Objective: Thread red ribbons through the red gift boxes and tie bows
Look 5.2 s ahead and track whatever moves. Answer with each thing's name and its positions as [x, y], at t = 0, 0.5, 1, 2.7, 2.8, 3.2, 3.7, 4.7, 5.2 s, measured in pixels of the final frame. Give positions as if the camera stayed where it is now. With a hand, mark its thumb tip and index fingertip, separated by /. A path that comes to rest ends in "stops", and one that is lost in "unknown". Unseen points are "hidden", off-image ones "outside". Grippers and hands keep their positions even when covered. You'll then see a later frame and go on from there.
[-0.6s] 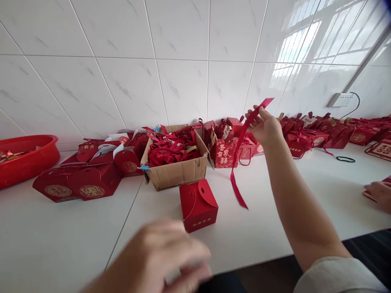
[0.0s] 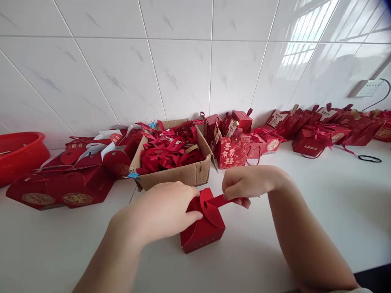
red satin ribbon: [219, 200] [220, 201] [224, 200] [240, 191] [230, 198] [209, 206] [209, 206] [198, 196] [164, 168]
left hand: [197, 214]/[198, 217] [200, 214]/[198, 220] [205, 200]/[198, 215] unknown
right hand: [230, 200]/[243, 207] [224, 201]/[237, 206] [227, 199]/[239, 212] [249, 142]/[247, 157] [215, 172]/[229, 184] [198, 203]/[215, 202] [200, 203]/[212, 204] [206, 178]/[213, 183] [226, 219]/[233, 211]

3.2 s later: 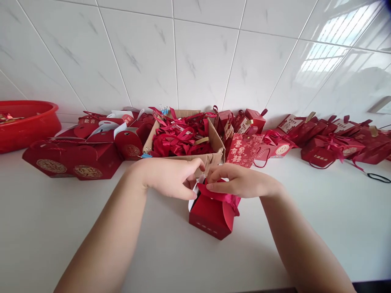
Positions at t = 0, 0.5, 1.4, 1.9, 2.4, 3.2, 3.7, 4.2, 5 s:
small red gift box with gold lettering: [212, 210] [212, 211] [211, 208] [210, 208] [205, 205] stops
red satin ribbon: [220, 195] [219, 195] [211, 184] [181, 152] [192, 188] [201, 191] [213, 194] [208, 192] [206, 192]
left hand: [195, 196]/[203, 175] [196, 184]/[195, 191] [193, 165]/[185, 174] [146, 98]/[151, 107] [186, 185]/[186, 179] [183, 193]/[184, 193] [177, 194]/[186, 193] unknown
right hand: [209, 191]/[226, 192] [211, 191]/[223, 194] [221, 167]/[226, 174] [233, 210]/[238, 205] [230, 209]/[236, 206] [243, 207]/[246, 202] [250, 205]/[249, 202] [236, 227]/[223, 220] [265, 192]/[260, 196]

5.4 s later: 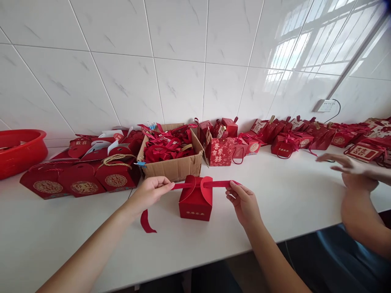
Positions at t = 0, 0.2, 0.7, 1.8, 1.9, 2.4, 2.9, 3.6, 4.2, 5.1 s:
red satin ribbon: [191, 185] [190, 186] [193, 188] [179, 200] [179, 199] [183, 192] [186, 194] [186, 176] [188, 176] [199, 159]
left hand: [177, 183]/[169, 192] [177, 184]/[168, 192] [180, 190]/[171, 199] [115, 216]/[116, 219] [107, 211]/[116, 212] [112, 162]/[97, 177] [141, 150]/[143, 142] [184, 141]/[181, 125] [189, 138]/[186, 123] [204, 129]/[197, 129]
right hand: [232, 182]/[230, 187] [231, 187]/[231, 192] [228, 191]/[230, 196] [229, 191]/[230, 198] [231, 191]/[230, 196] [240, 169]/[237, 178] [246, 153]/[241, 158] [223, 131]/[217, 129] [217, 132]/[214, 131] [210, 126]/[205, 127]

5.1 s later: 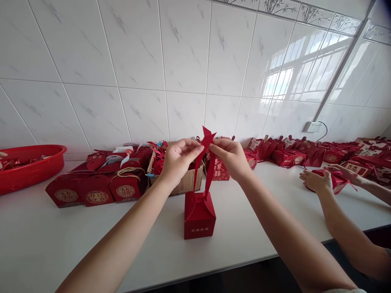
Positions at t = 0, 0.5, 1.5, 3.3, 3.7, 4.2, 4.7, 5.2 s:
red satin ribbon: [202, 169] [202, 165] [198, 170] [199, 203] stops
left hand: [205, 147]/[200, 147] [206, 147]/[202, 142] [192, 160]/[200, 157] unknown
right hand: [209, 145]/[206, 146] [205, 144]/[220, 158] [210, 162]/[205, 165] [248, 203]/[247, 209] [239, 197]/[239, 190] [214, 201]/[207, 196] [211, 203]/[215, 203] [213, 199]/[222, 208]

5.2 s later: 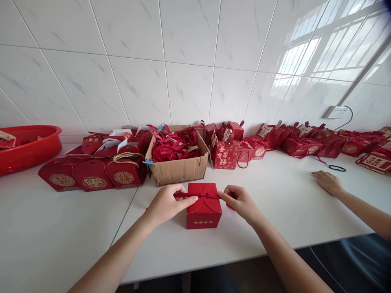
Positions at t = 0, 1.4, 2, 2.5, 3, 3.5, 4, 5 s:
red satin ribbon: [202, 196] [215, 186] [206, 192] stops
left hand: [196, 197]/[184, 201] [213, 184]/[212, 184] [192, 187]/[190, 184] [196, 192]/[187, 198] [200, 192]/[189, 195] [198, 191]/[201, 195] [211, 171]/[214, 169] [205, 196]/[200, 196]
right hand: [218, 192]/[228, 201] [224, 189]/[217, 185] [208, 194]/[206, 198] [211, 193]/[211, 199] [208, 189]/[207, 195] [205, 194]/[199, 195] [203, 194]/[203, 205] [205, 191]/[214, 190]

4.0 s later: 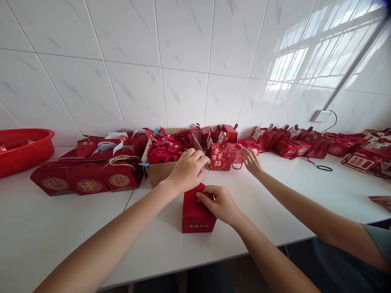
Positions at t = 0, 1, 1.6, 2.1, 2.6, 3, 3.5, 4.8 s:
red satin ribbon: [201, 189] [200, 191] [201, 191] [201, 189] [200, 189] [202, 192] [204, 200] [205, 209]
left hand: [206, 172]/[209, 170] [201, 196]/[196, 196] [199, 193]/[195, 194] [194, 191]/[200, 192] [195, 188]/[194, 187] [198, 194]/[199, 195] [200, 197]/[202, 199] [197, 195]/[199, 198]
right hand: [198, 194]/[199, 205] [201, 192]/[209, 190] [199, 197]/[197, 192] [202, 192]/[200, 196] [201, 189]/[197, 196] [201, 195]/[197, 197] [213, 195]/[212, 198] [213, 200]/[198, 210]

